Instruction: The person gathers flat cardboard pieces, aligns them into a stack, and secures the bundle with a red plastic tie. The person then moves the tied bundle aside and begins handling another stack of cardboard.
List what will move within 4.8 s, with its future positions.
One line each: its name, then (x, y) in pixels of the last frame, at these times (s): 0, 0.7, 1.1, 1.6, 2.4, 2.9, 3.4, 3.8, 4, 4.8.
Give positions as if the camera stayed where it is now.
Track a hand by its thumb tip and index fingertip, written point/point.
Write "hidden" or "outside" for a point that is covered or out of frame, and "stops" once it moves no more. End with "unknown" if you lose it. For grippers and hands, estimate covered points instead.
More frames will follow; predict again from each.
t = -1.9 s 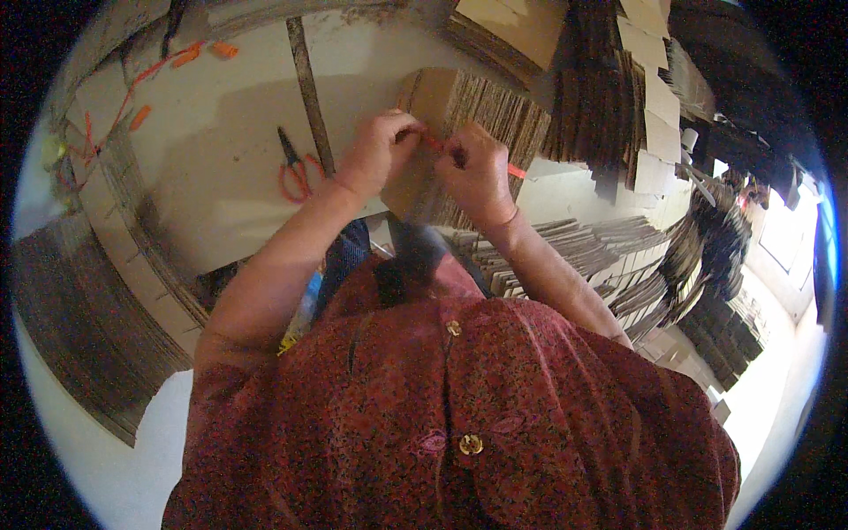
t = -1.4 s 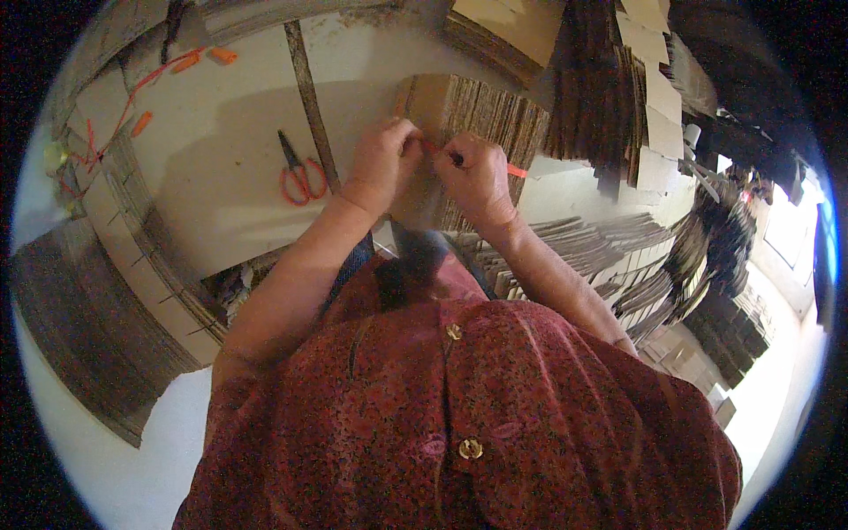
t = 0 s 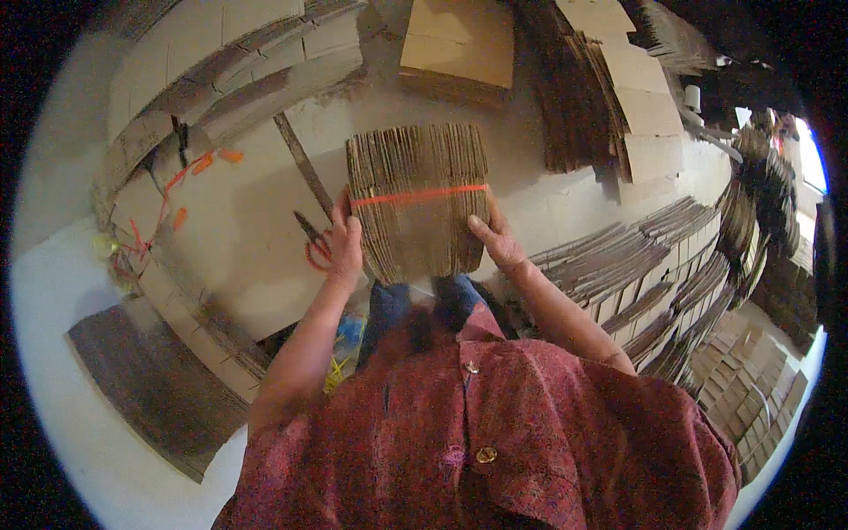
cardboard bundle tied with red strap: (419, 201) (412, 191) (415, 187) (416, 185) (423, 189) (417, 220) (555, 278) (645, 306) (655, 304) (694, 241)
left hand: (352, 200)/(345, 179) (358, 190)/(352, 183) (401, 197)/(397, 188) (404, 184)/(397, 181) (333, 165)/(373, 165) (336, 198)/(357, 199) (563, 254)/(555, 226) (681, 301)/(679, 258) (697, 308)/(695, 262) (729, 205)/(712, 218)
right hand: (473, 216)/(482, 183) (457, 184)/(463, 163) (454, 188)/(461, 164) (451, 187)/(460, 164) (478, 157)/(458, 161) (487, 213)/(476, 196) (595, 322)/(571, 305) (659, 348)/(637, 323) (657, 345)/(639, 324) (721, 277)/(703, 261)

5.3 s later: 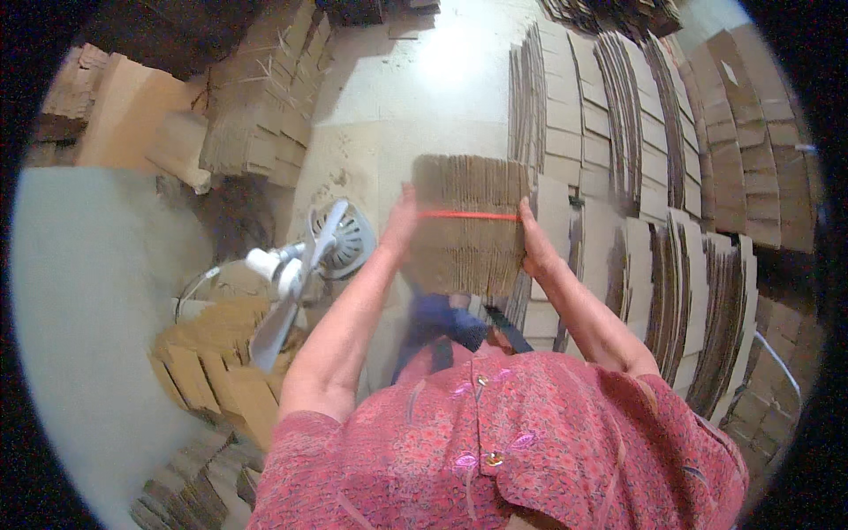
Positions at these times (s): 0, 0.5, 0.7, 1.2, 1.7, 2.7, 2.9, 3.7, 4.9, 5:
cardboard bundle tied with red strap: (468, 223) (453, 165) (437, 150) (399, 137) (372, 108) (372, 108) (372, 108) hidden hidden hidden
left hand: (404, 185)/(422, 192) (408, 114)/(411, 127) (392, 107)/(394, 120) (362, 103)/(362, 117) (350, 99)/(348, 111) outside/(496, 7) (406, 62)/(409, 58) (474, 362)/(485, 352) (503, 459)/(506, 452) (502, 454)/(504, 449)
right hand: (524, 200)/(503, 208) (497, 146)/(477, 158) (474, 130)/(457, 141) (429, 114)/(420, 125) (407, 115)/(418, 125) (423, 177)/(426, 181) (411, 181)/(414, 183) (364, 265)/(364, 261) (356, 450)/(357, 446) (357, 457)/(357, 452)

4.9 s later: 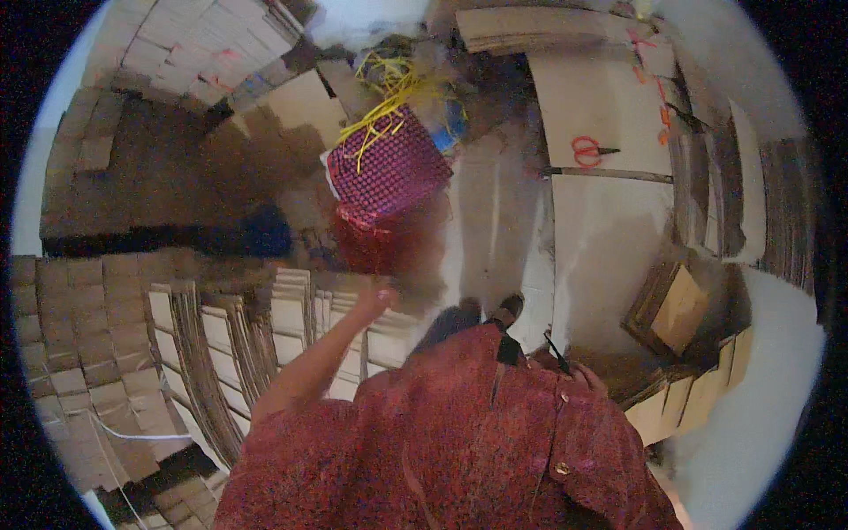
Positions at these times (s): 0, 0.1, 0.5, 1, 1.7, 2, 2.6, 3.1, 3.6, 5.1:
yellow plastic strap: hidden hidden hidden (382, 108) (394, 93) (489, 141) (576, 225) (605, 199) (628, 131) (652, 204)
left hand: (395, 297)/(393, 303) (396, 292)/(395, 296) (383, 189)/(373, 178) (396, 124)/(380, 103) (404, 144)/(408, 138) (443, 227)/(454, 226) (361, 105)/(356, 107) outside outside (678, 285)/(664, 284)
right hand: (573, 373)/(573, 365) (576, 363)/(575, 354) (549, 314)/(551, 308) (518, 291)/(522, 288) (484, 177)/(481, 184) (523, 139)/(506, 144) (691, 316)/(683, 308) (660, 341)/(651, 335) (628, 283)/(623, 277) (649, 337)/(638, 333)

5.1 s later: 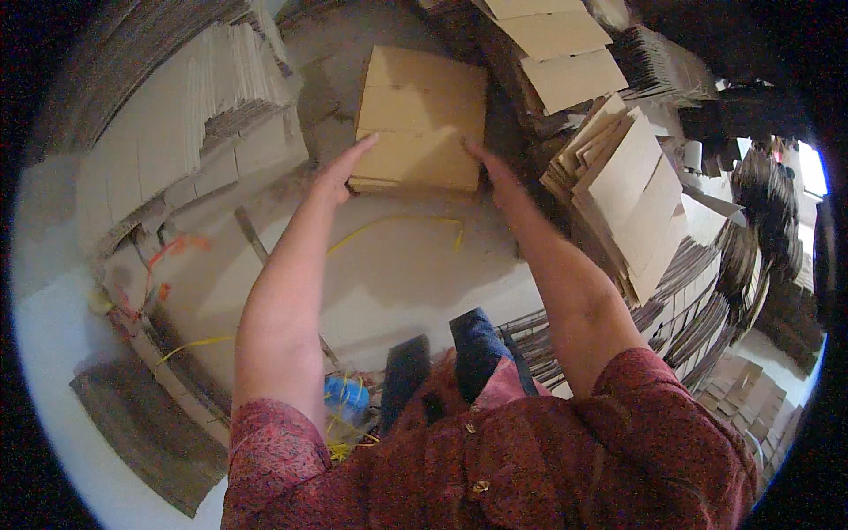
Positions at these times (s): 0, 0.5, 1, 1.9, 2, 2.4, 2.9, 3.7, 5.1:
small stack of tan cardboard pieces: (419, 126) (390, 163) (400, 119) (454, 187) (493, 234) (632, 283) (650, 222) (657, 234) (662, 257)
large loose stack of cardboard pieces: (616, 196) (616, 196) (616, 196) (616, 196) (616, 196) (616, 196) (616, 196) (616, 196) (560, 244)
left hand: (371, 139)/(378, 145) (352, 228)/(358, 217) (410, 187)/(399, 172) (428, 288)/(427, 260) (451, 314)/(443, 279) (575, 343)/(564, 315) (633, 271)/(597, 241) (527, 209)/(527, 201) (516, 237)/(516, 232)
right hand: (469, 145)/(464, 151) (454, 195)/(482, 160) (421, 179)/(475, 119) (505, 290)/(558, 193) (556, 330)/(598, 231) (695, 320)/(683, 249) (696, 218)/(682, 191) (692, 206)/(682, 191) (696, 231)/(672, 216)

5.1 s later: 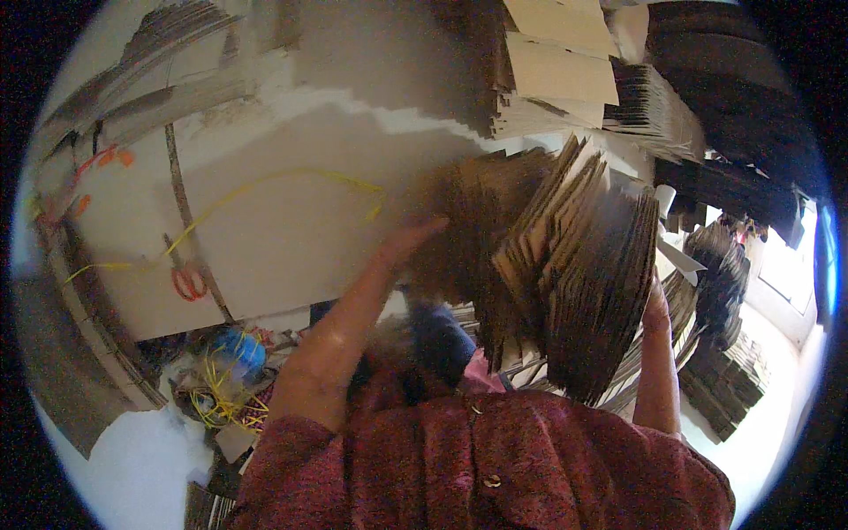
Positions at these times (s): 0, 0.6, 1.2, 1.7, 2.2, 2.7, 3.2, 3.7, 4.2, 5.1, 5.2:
small stack of tan cardboard pieces: (603, 291) (563, 306) (432, 215) (430, 222) (382, 252) (376, 234) (484, 275) (431, 190) (433, 221) (413, 233) (412, 231)
large loose stack of cardboard pieces: (490, 245) (303, 370) (253, 279) (236, 289) (171, 336) (225, 267) (256, 350) (235, 242) (257, 292) (250, 295) (246, 300)
left hand: (444, 224)/(446, 220) (280, 288)/(279, 274) (215, 266)/(204, 247) (202, 257)/(244, 243) (145, 340)/(169, 310) (159, 275)/(185, 259) (249, 287)/(263, 257) (194, 219)/(217, 209) (213, 266)/(249, 255) (220, 291)/(242, 276) (229, 294)/(245, 281)
right hand: (649, 277)/(624, 253) (553, 276)/(519, 253) (465, 185)/(439, 188) (465, 194)/(441, 190) (408, 238)/(383, 223) (392, 217)/(371, 211) (528, 265)/(495, 247) (463, 161)/(441, 161) (434, 207)/(431, 209) (412, 229)/(422, 223) (411, 229)/(428, 220)

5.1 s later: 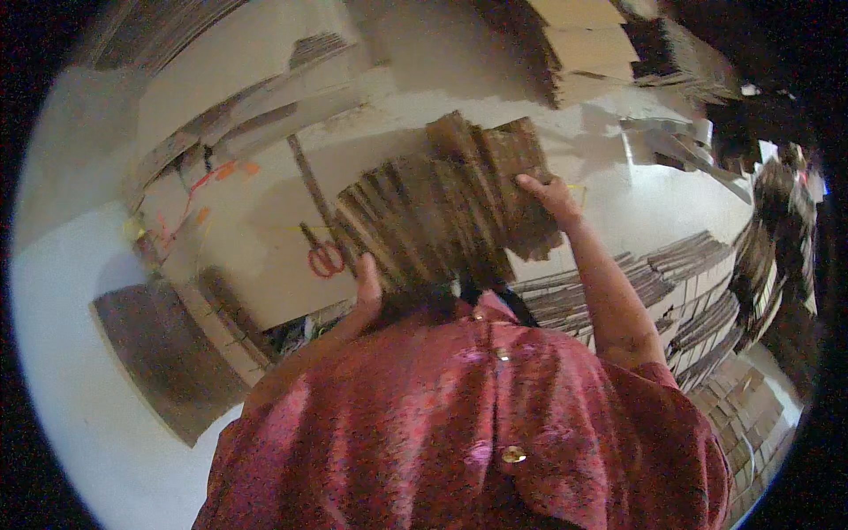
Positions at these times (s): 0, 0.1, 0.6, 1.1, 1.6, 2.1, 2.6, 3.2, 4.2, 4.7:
large loose stack of cardboard pieces: (424, 219) (427, 222) (417, 227) (417, 224) (411, 229) (425, 223) (422, 222) (428, 216) (414, 225) (409, 227)
left hand: (366, 255)/(380, 244) (371, 259)/(380, 251) (332, 257)/(332, 248) (334, 249)/(328, 239) (324, 255)/(306, 237) (365, 241)/(342, 226) (348, 246)/(329, 227) (354, 240)/(349, 229) (338, 265)/(320, 244) (324, 260)/(302, 241)

